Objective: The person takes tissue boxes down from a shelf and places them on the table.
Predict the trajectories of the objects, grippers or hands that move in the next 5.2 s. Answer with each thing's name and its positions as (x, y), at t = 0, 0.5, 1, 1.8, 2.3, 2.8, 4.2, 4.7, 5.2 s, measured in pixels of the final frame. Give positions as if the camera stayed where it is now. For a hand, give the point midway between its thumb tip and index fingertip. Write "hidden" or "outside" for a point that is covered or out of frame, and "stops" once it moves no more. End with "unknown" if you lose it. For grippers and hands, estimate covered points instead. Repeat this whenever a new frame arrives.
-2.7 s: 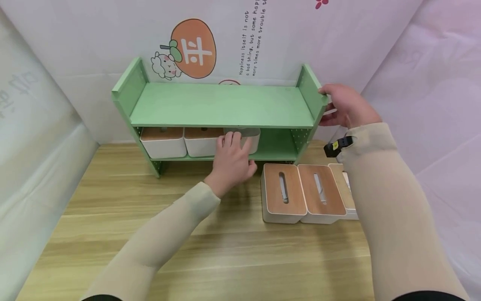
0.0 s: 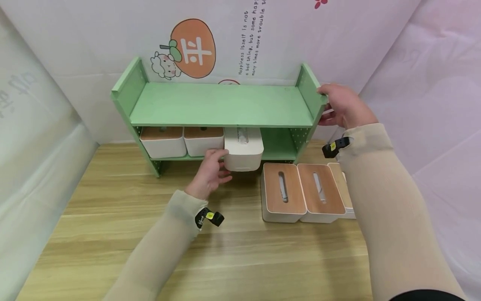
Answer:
all-white tissue box: (243, 143) (243, 144) (243, 147) (231, 177) (217, 195) (218, 201) (241, 191) (247, 190) (247, 190)
left hand: (230, 152) (227, 153) (231, 153) (214, 187) (202, 201) (204, 207) (229, 194) (235, 193) (236, 194)

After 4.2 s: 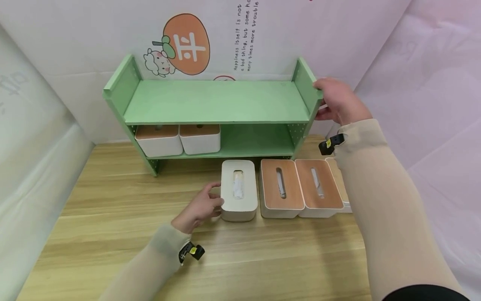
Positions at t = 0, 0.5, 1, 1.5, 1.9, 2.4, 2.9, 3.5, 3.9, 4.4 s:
left hand: (227, 192) (233, 190) (234, 191) (222, 163) (222, 146) (225, 151) (225, 158) (190, 153) (187, 154) (184, 154)

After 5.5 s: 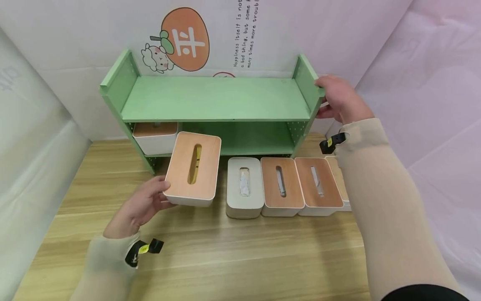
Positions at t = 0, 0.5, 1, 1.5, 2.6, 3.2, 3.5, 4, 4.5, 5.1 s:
wood-lidded tissue box with yellow pack inside: (194, 168) (187, 192) (183, 194) (183, 193) (206, 185) stops
left hand: (177, 180) (171, 200) (169, 203) (168, 204) (191, 193) (194, 194) (193, 191) (178, 155) (178, 143) (178, 150)

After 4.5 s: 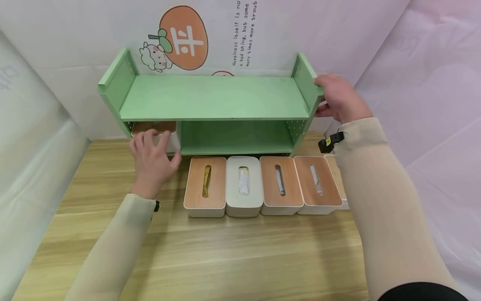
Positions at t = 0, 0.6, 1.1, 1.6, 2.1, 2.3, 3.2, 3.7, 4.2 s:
wood-lidded tissue box with white tissue: (156, 135) (158, 136) (159, 138) (159, 140) (160, 140) (160, 141) (158, 144) (155, 151) (148, 169)
left hand: (177, 142) (177, 150) (177, 155) (176, 157) (137, 146) (141, 147) (143, 149) (139, 158) (132, 178)

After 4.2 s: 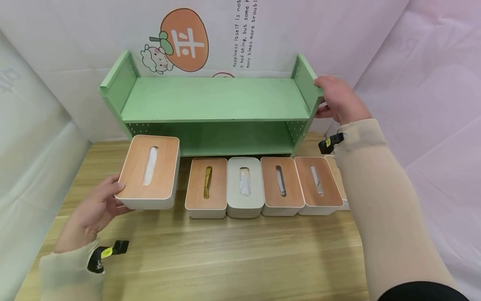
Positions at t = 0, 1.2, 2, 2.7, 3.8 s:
wood-lidded tissue box with white tissue: (150, 170) (157, 194) (166, 191) (167, 191) hidden
left hand: (134, 179) (141, 202) (151, 200) (153, 199) unknown

